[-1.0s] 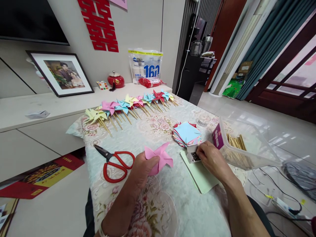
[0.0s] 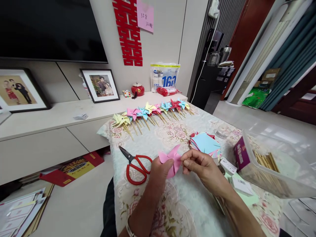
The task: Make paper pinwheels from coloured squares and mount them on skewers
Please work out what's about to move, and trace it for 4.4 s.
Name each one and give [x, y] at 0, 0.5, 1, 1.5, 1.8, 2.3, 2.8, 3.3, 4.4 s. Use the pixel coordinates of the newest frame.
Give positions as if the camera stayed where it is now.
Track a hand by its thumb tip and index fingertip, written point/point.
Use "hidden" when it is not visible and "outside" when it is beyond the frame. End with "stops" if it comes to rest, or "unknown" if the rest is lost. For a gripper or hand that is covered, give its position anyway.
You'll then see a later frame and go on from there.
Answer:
pink paper pinwheel: [171, 160] [174, 160] [177, 162] [177, 165] [177, 165] [178, 163] stops
metal thumbtack: [181, 159] [183, 164] [181, 166] [182, 166] [183, 166] [183, 166] hidden hidden hidden
left hand: [175, 160]/[171, 163] [176, 161]/[173, 164] [181, 164]/[178, 168] [182, 164]/[178, 168] stops
right hand: [183, 160]/[183, 164] [185, 164]/[185, 168] [183, 165]/[183, 170] [183, 165]/[183, 167] [184, 164]/[184, 168] [185, 164]/[185, 169] [184, 164]/[187, 163] [183, 163]/[186, 149] [182, 163]/[183, 154]

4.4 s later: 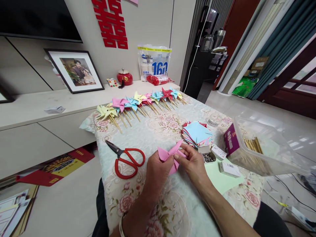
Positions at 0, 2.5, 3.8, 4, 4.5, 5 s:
pink paper pinwheel: [171, 155] [170, 155] [168, 155] [170, 156] [174, 155] [169, 184]
left hand: [174, 157]/[171, 159] [174, 153]/[171, 153] [173, 154]/[171, 154] [174, 156]/[171, 155] [172, 152]/[172, 151] [152, 145]/[165, 150]

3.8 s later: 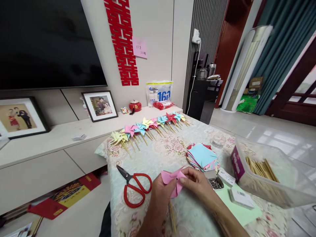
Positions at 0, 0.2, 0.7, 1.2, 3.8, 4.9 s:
pink paper pinwheel: [174, 180] [176, 181] [180, 179] [176, 213] [183, 205] [184, 202]
bamboo skewer: [172, 214] [172, 214] [172, 214] [172, 214] [170, 172] [171, 191]
left hand: [179, 178]/[177, 179] [180, 181]/[177, 180] [177, 177]/[178, 176] [159, 169]/[171, 175] [168, 174]/[172, 170] [177, 175]/[175, 170]
right hand: [179, 178]/[178, 177] [178, 182]/[182, 183] [181, 179]/[182, 178] [177, 210]/[175, 208] [185, 207]/[181, 203] [188, 201]/[185, 195]

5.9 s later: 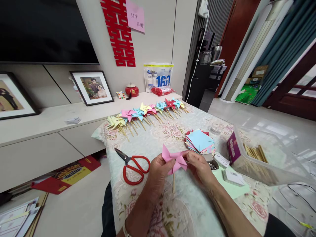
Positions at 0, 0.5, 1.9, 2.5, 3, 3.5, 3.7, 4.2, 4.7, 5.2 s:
pink paper pinwheel: [175, 159] [167, 154] [168, 154] [166, 153] [167, 153] [167, 154] [167, 153] [166, 154] [175, 160] [178, 162]
metal thumbtack: [175, 159] [167, 154] [169, 154] [167, 153] [167, 153] [167, 154] [168, 153] hidden hidden hidden
left hand: [178, 159]/[178, 155] [169, 154]/[168, 153] [171, 155]/[169, 155] [169, 154]/[166, 154] [170, 154]/[166, 154] [169, 154]/[166, 154] [169, 154]/[166, 154] [169, 154]/[169, 154] [178, 162]/[177, 159] [181, 164]/[178, 164]
right hand: [185, 154]/[180, 162] [175, 177]/[174, 174] [258, 146]/[253, 146] [225, 135]/[223, 136] [244, 159]/[246, 158] [275, 144]/[279, 149] [251, 148]/[254, 154] [177, 181]/[179, 179] [178, 164]/[180, 162] [180, 164]/[183, 166]

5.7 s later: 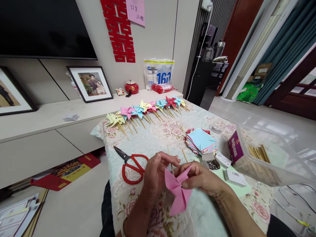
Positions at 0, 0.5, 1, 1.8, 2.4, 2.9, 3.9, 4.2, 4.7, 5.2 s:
pink paper pinwheel: [178, 188] [174, 194] [180, 191] [185, 179] stops
bamboo skewer: [170, 158] [172, 163] [164, 167] [178, 161] [182, 165] stops
left hand: [161, 152]/[174, 163] [161, 149]/[162, 151] [168, 153]/[168, 151] [179, 162]/[177, 162] [183, 166]/[180, 168] [181, 167]/[180, 169] [182, 167]/[178, 169] [181, 169]/[179, 169] [181, 168]/[178, 170] [183, 168]/[180, 172]
right hand: [182, 190]/[177, 183] [178, 197]/[178, 190] [182, 192]/[183, 190] [185, 174]/[181, 175] [190, 172]/[184, 172] stops

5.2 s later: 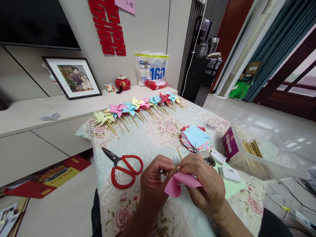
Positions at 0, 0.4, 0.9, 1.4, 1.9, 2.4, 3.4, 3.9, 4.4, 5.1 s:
pink paper pinwheel: [181, 182] [180, 182] [184, 184] [185, 184] [186, 184] [182, 169] [175, 160] [173, 158] [173, 159] [183, 162]
left hand: [178, 170]/[175, 174] [178, 172]/[175, 175] [177, 174]/[178, 175] [178, 174]/[179, 177] [178, 176]/[182, 177] [182, 175]/[182, 174] [178, 172]/[176, 168] [175, 170]/[174, 169] [175, 169]/[173, 165] [179, 170]/[179, 168]
right hand: [188, 175]/[179, 176] [188, 174]/[180, 175] [191, 177]/[180, 172] [192, 177]/[181, 172] [194, 178]/[182, 174] [185, 163]/[184, 158] [186, 157]/[182, 146] [187, 159]/[178, 152] [188, 154]/[185, 149] [182, 157]/[190, 165]

